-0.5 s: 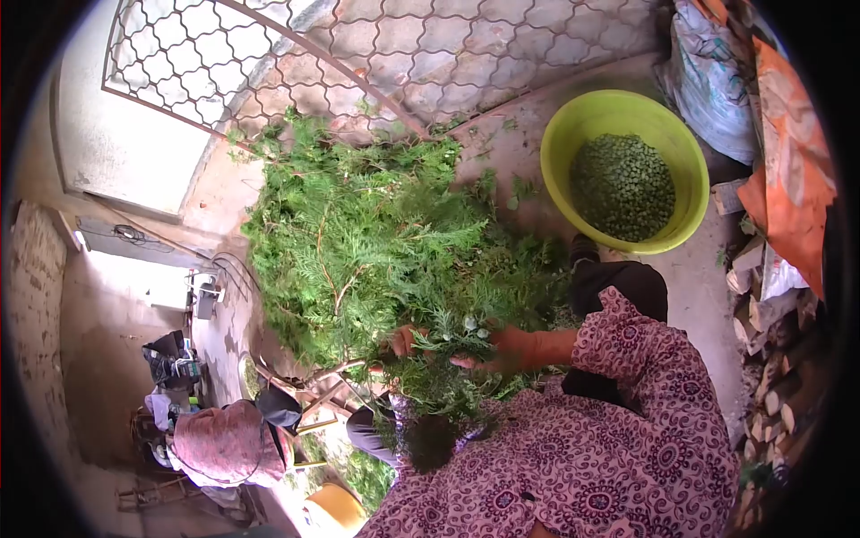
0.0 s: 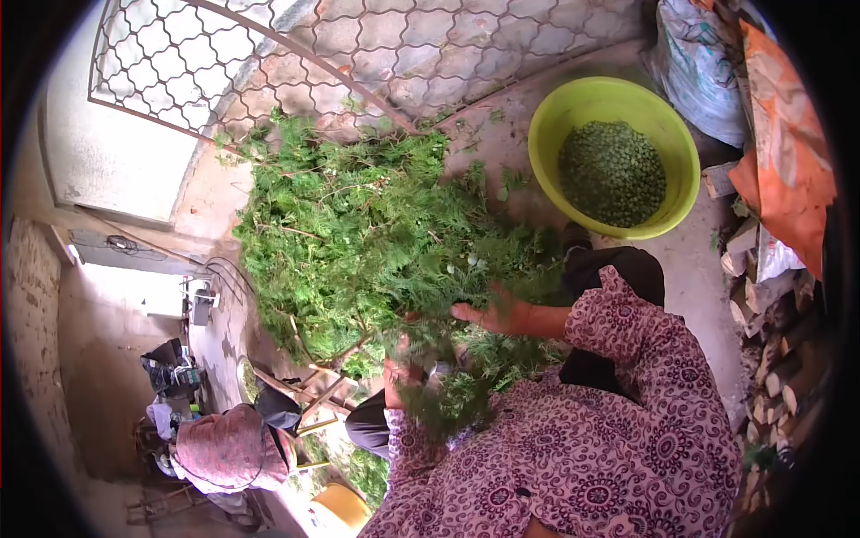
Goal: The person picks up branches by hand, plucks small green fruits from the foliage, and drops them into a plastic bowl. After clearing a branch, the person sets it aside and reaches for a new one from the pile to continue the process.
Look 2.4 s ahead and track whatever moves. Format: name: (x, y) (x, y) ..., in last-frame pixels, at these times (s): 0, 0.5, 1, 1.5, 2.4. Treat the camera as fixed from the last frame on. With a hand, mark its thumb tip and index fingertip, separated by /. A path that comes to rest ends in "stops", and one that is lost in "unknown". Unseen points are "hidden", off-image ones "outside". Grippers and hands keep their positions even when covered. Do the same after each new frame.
leafy green branch with small fruits: (477, 347) (486, 319) (480, 301) (485, 311) (485, 317)
left hand: (417, 346)/(420, 327) (462, 363)/(453, 335) (478, 295)/(462, 286) (488, 323)/(465, 292) (458, 311)/(459, 306)
right hand: (460, 320)/(445, 304) (451, 304)/(450, 293) (461, 308)/(462, 303) (465, 309)/(470, 305) (468, 291)/(475, 287)

